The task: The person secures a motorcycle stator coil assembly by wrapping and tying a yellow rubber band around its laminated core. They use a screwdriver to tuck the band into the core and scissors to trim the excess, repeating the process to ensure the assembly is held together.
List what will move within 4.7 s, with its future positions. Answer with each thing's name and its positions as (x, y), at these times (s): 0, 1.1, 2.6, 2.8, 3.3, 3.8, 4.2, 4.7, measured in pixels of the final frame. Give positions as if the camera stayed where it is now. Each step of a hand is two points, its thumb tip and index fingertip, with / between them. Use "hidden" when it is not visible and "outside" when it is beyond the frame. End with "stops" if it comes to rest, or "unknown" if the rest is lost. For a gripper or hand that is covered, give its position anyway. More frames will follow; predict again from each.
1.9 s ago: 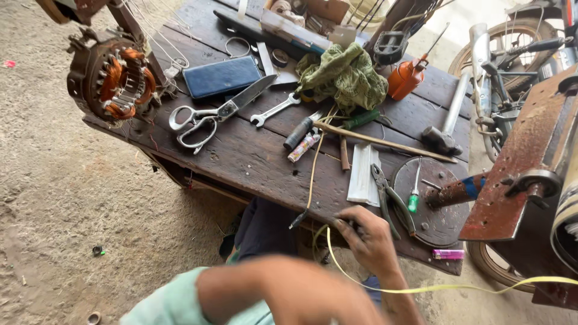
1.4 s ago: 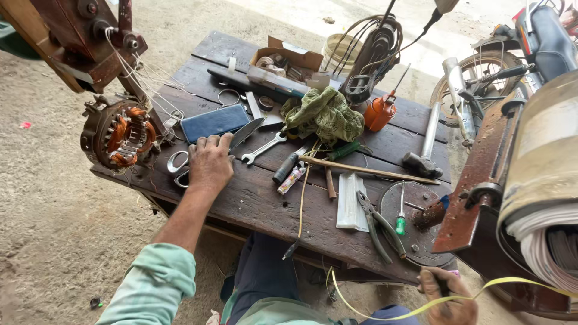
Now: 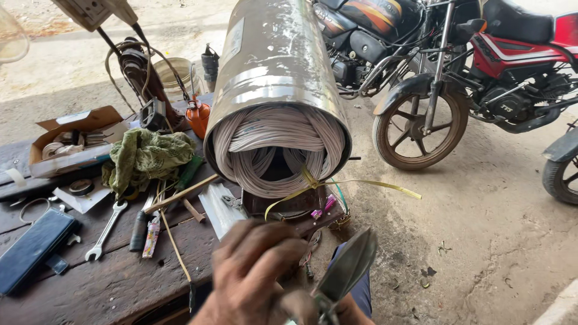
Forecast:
large metal scissors: (327, 296) (333, 281) (332, 256) (329, 259) (297, 255) (273, 207) (246, 192) (246, 192)
yellow binding strip: (294, 194) (292, 214) (286, 233) (282, 232) (191, 229) (215, 254) stops
metal cylinder stator with white windings: (275, 95) (275, 95) (275, 95) (275, 95) (275, 95) (275, 95) (288, 93) (292, 97)
left hand: (326, 286)/(302, 242) (288, 235)/(280, 229) (286, 259)/(272, 246) (281, 250)/(266, 240) (124, 164)/(115, 168) (182, 126)/(169, 105) (228, 154)/(238, 67) (258, 74)/(295, 19)
right hand: (330, 314)/(311, 295) (360, 316)/(327, 292) (358, 283)/(335, 266) (360, 293)/(331, 286) (313, 291)/(327, 283) (289, 223)/(297, 215) (306, 251)/(314, 229) (303, 168)/(360, 129)

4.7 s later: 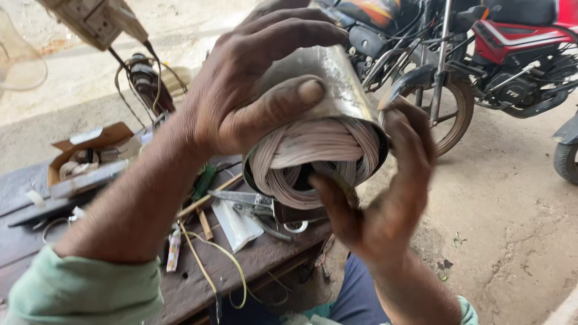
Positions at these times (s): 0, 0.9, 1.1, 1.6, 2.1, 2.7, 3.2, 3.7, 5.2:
rusty red swivel cradle stand: (303, 213) (334, 210) (337, 205) (328, 210) (329, 214) (330, 207) stops
left hand: (298, 91)/(321, 29) outside outside outside outside/(261, 4) outside outside/(259, 5) outside/(254, 9) (238, 4)/(257, 18)
right hand: (333, 177)/(393, 135) (381, 133)/(407, 95) (379, 121)/(375, 98) (349, 208)/(349, 183) (339, 208)/(344, 187) (352, 196)/(351, 171) (349, 200)/(347, 172) (351, 205)/(342, 174) (376, 169)/(396, 124)

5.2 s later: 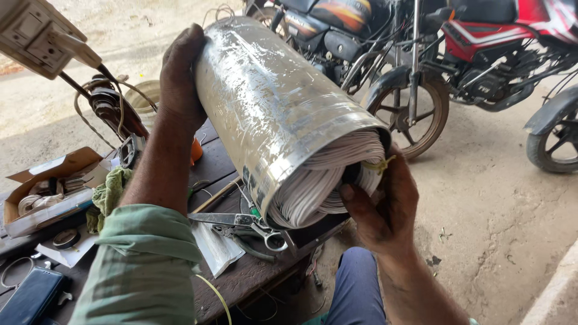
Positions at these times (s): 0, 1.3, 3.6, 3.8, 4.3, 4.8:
metal cylinder stator with white windings: (287, 117) (277, 112) (282, 111) (286, 127) stops
rusty red swivel cradle stand: (303, 233) (329, 221) (291, 227) (278, 205) stops
left hand: (192, 22)/(216, 34) (189, 26)/(226, 20) (141, 2)/(192, 3) (150, 104)/(163, 98) (158, 298)/(154, 298) (138, 272)/(130, 274)
right hand: (349, 187)/(364, 139) (349, 153)/(382, 112) (339, 186)/(377, 137) (391, 225)/(414, 186) (322, 312)/(319, 293) (284, 316)/(275, 294)

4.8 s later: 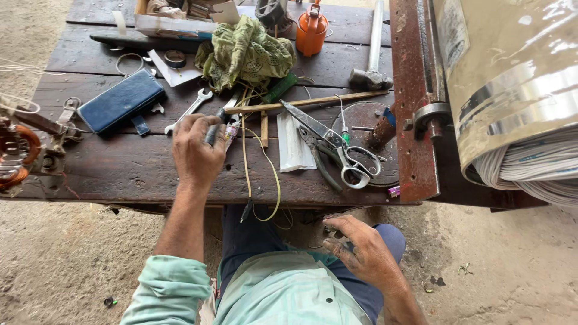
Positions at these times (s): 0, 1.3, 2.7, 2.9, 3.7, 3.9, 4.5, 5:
metal cylinder stator with white windings: (515, 90) (515, 90) (515, 90) (515, 90) (566, 44) (561, 49) (564, 45) (576, 39)
green-handled screwdriver: (345, 131) (334, 131) outside (566, 318) (575, 309) (529, 303) (499, 277) (493, 254)
left hand: (223, 126)/(217, 123) (352, 123)/(343, 118) (466, 223)/(470, 187) (473, 212)/(493, 192) (506, 206)/(554, 176) (499, 201)/(526, 180) (497, 196)/(497, 188) (505, 191)/(506, 187)
right hand: (325, 242)/(326, 220) (351, 199)/(365, 180) outside outside outside outside (480, 298)/(504, 299) (469, 257)/(478, 257)

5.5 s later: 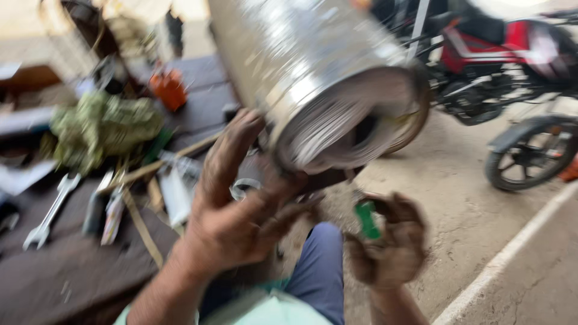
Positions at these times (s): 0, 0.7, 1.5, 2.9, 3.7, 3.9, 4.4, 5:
yellow binding strip: (183, 230) (187, 239) (185, 242) (260, 258) (264, 249) (264, 256) (329, 296) (383, 286)
metal cylinder stator with white windings: (316, 68) (316, 50) stops
green-handled screwdriver: (364, 209) (365, 197) stops
left hand: (295, 202)/(284, 176) (207, 261)/(182, 254) (181, 247)/(184, 240) (257, 267)/(256, 250) (262, 256)/(261, 241) (263, 254)/(263, 246) (294, 306)/(289, 257) (294, 269)/(287, 259)
right hand: (358, 235)/(390, 223) (255, 280)/(251, 264) (242, 270)/(231, 252) (255, 264)/(267, 255) (266, 249)/(266, 238) (266, 253)/(267, 236) (368, 304)/(369, 295) (439, 315)/(431, 308)

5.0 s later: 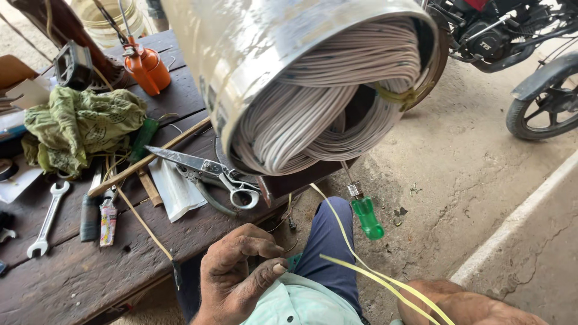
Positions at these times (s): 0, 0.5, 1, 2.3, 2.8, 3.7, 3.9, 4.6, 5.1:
yellow binding strip: (384, 280) (415, 281) (375, 248) (385, 169) (363, 144) (362, 147) (379, 156) (342, 170) (343, 163)
left hand: (286, 269)/(278, 258) (279, 262)/(274, 253) (281, 284)/(290, 274) (352, 237)/(362, 216) (348, 228)/(358, 207) (349, 218)/(347, 180) (350, 219)/(352, 174) (348, 221)/(347, 191) (360, 232)/(349, 175)
right hand: (446, 314)/(436, 305) outside/(458, 323) (391, 305)/(372, 283) (389, 212)/(418, 204) (351, 174)/(375, 156) (357, 168)/(377, 154) (361, 167)/(372, 128) (353, 158)/(366, 128) (355, 157)/(368, 133)

